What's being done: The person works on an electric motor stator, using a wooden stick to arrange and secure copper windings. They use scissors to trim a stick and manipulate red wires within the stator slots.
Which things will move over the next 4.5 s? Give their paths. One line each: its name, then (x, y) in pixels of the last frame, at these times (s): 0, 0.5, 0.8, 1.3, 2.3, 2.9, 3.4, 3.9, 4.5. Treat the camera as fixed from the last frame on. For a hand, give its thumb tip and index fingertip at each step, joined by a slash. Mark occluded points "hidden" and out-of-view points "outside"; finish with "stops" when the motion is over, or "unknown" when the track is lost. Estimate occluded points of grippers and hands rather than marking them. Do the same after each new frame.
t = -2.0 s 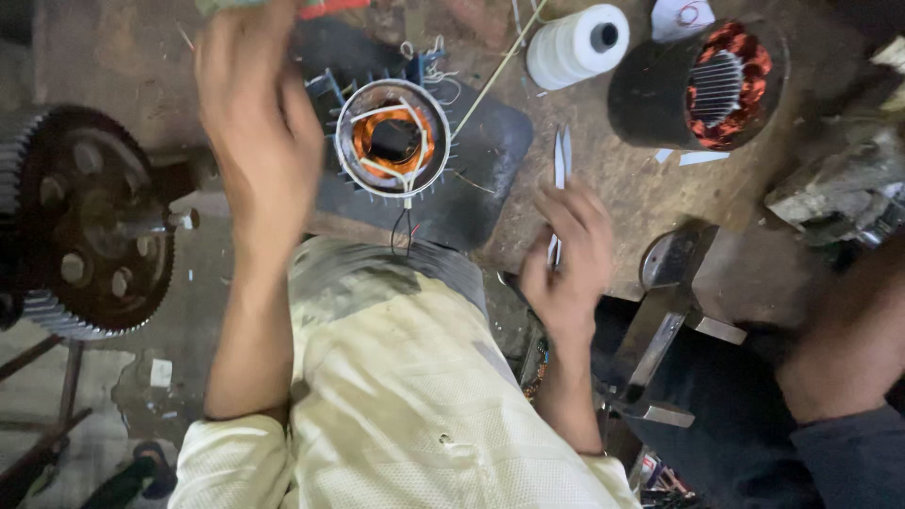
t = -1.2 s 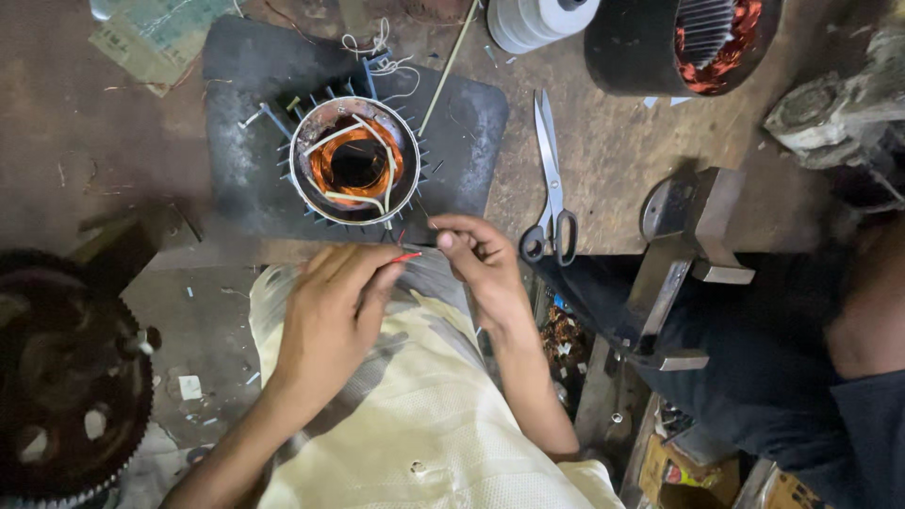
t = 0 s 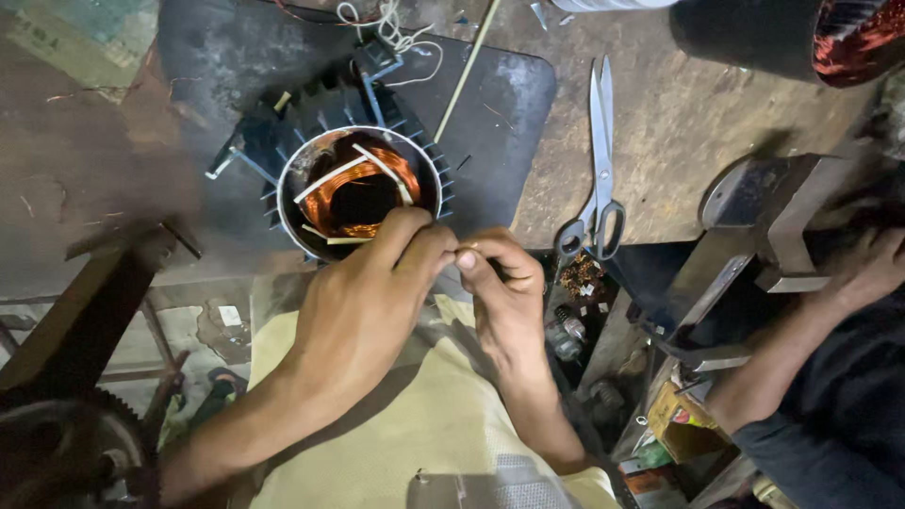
left hand: (440, 266)/(442, 237) (450, 257)/(444, 236) (444, 261)/(440, 238) (443, 270)/(444, 243) (451, 269)/(449, 251) (447, 274)/(449, 259) (448, 277)/(450, 262) (440, 274)/(441, 250) (440, 278)/(442, 258)
right hand: (458, 259)/(458, 252) (460, 268)/(465, 252) (472, 258)/(472, 243) (486, 227)/(487, 216) (484, 274)/(485, 268) (483, 272)/(483, 258) (459, 271)/(463, 256) (476, 293)/(474, 272) (475, 281)/(475, 268)

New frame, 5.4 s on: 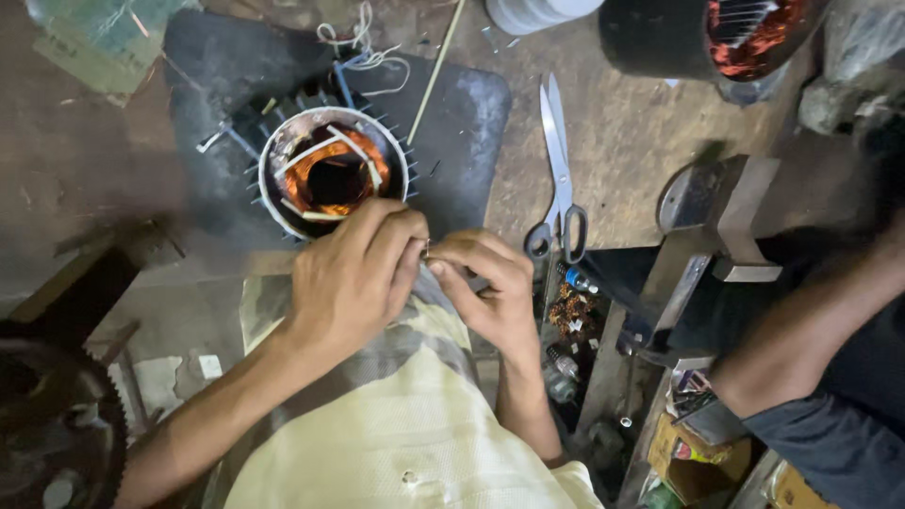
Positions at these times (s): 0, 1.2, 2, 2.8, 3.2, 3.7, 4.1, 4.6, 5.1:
steel scissors with black handles: (561, 182) (561, 182) (561, 182) (561, 182) (561, 182) (561, 182) (561, 182) (582, 171) (549, 301)
red lead wire: (426, 252) (420, 236) hidden hidden (442, 242) (445, 235) (447, 229) (449, 222) (427, 215)
left hand: (418, 247)/(415, 231) (412, 247)/(408, 230) (415, 244)/(413, 224) (421, 240)/(420, 222) (420, 233)/(421, 216) (428, 232)/(430, 215) (429, 239)/(429, 225) (454, 235)/(454, 207) (437, 213)/(436, 195)
right hand: (436, 259)/(435, 248) (439, 250)/(438, 237) (433, 254)/(429, 249) (433, 248)/(438, 236) (456, 236)/(457, 203) (446, 220)/(438, 212) (436, 265)/(446, 264) (564, 224)/(608, 193) (538, 355)/(511, 318)

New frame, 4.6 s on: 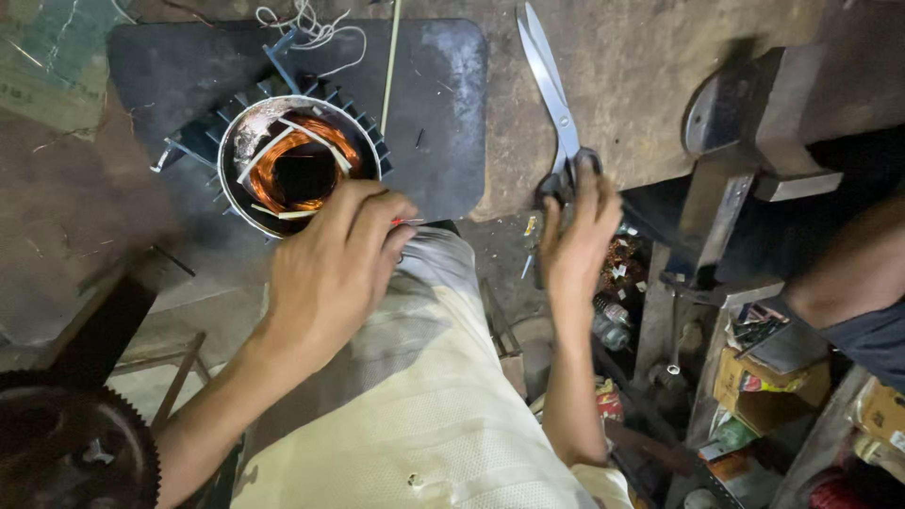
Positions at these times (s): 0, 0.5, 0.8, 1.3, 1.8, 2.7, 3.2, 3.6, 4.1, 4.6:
steel scissors with black handles: (564, 127) (545, 276) (455, 315) (424, 266) (512, 140) (458, 160) stops
red lead wire: (402, 222) (381, 223) (393, 229) (397, 226) (400, 222) (389, 234) (430, 306) (415, 246) (385, 237) (385, 237)
long cream sleeving stick: (390, 64) (390, 64) (390, 64) (390, 64) (390, 64) (390, 64) (390, 64) (390, 64) outside (412, 225)
left hand: (411, 234)/(401, 206) (388, 214)/(381, 196) (396, 220)/(385, 200) (400, 235)/(391, 213) (401, 248)/(396, 218) (375, 292)/(356, 252) (390, 296)/(422, 291) (341, 335)/(338, 315) (249, 347)/(240, 318) (297, 339)/(289, 306)
right hand: (551, 191)/(592, 149) (535, 337)/(506, 300) (508, 411)/(436, 343) (421, 362)/(419, 274) (484, 243)/(531, 158) (418, 237)/(419, 231) (460, 341)/(446, 313) (494, 228)/(451, 194) (399, 110)/(389, 98) (338, 336)/(308, 310)

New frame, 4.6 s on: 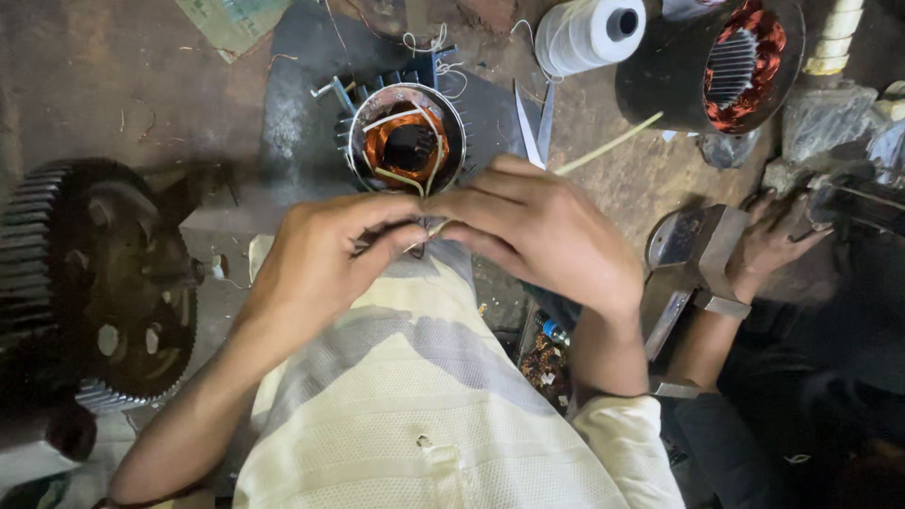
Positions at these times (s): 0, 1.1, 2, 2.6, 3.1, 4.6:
steel scissors with black handles: (537, 153) (537, 153) (537, 153) (558, 183) (537, 228) (604, 202)
long cream sleeving stick: (566, 168) (558, 117) (610, 176) (632, 152) (595, 153) (556, 83)
left hand: (416, 237)/(418, 212) (424, 203)/(413, 195) (483, 207)/(477, 187) (519, 192)/(520, 188) (519, 169)/(513, 171) (559, 74)/(558, 80)
right hand: (452, 245)/(443, 214) (453, 162)/(446, 133) (511, 201)/(516, 182) (539, 225)/(583, 190) (504, 275)/(523, 233) (581, 253)/(610, 226)

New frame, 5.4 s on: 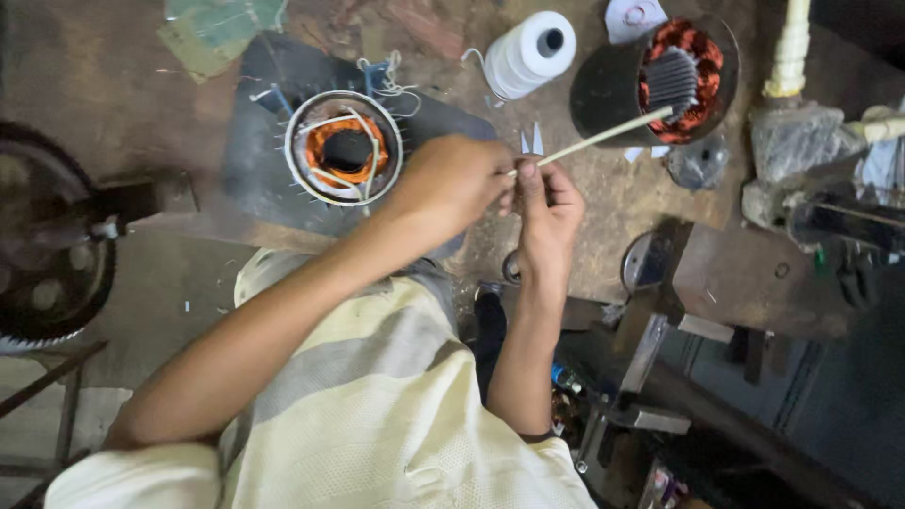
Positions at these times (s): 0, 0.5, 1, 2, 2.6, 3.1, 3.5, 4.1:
steel scissors with black handles: (532, 153) (532, 153) (532, 153) (528, 195) (452, 233) (422, 210) (415, 189) (489, 162)
long cream sleeving stick: (573, 148) (543, 126) (540, 136) (532, 119) (479, 144) (461, 160) (462, 160) (520, 118)
short cream sleeving piece: (419, 163) (429, 211) (433, 206) (420, 173) (350, 146) (348, 156) hidden hidden
left hand: (503, 185)/(496, 192) (450, 192)/(454, 179) (454, 184)/(459, 175) (453, 148)/(455, 130) (377, 135)/(386, 124) (376, 146)/(384, 129) (376, 145)/(377, 125) (366, 228)/(378, 210)
right hand: (520, 164)/(509, 164) (492, 155)/(483, 154) (486, 175)/(482, 161) (498, 245)/(540, 219) (441, 300)/(453, 284) (392, 294)/(402, 254) (382, 279)/(399, 244) (450, 241)/(494, 197)

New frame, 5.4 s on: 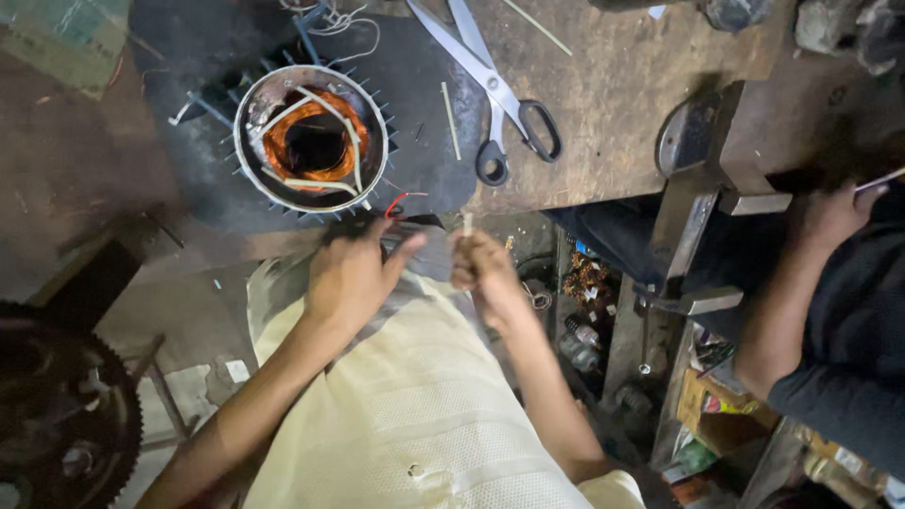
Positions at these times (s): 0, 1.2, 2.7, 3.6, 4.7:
red lead wire: (393, 206) (617, 216) (624, 238) (597, 243) (436, 370)
short cream sleeving piece: (468, 233) (614, 308) (702, 280) (622, 242) (479, 276)
left hand: (417, 243)/(384, 224) (638, 250)/(628, 243) (604, 255)/(647, 226) (610, 296)/(694, 216) (320, 359)/(317, 326)
right hand: (459, 217)/(447, 222) (581, 306)/(562, 274) (663, 269)/(683, 248) (571, 249)/(587, 226) (484, 246)/(463, 222)

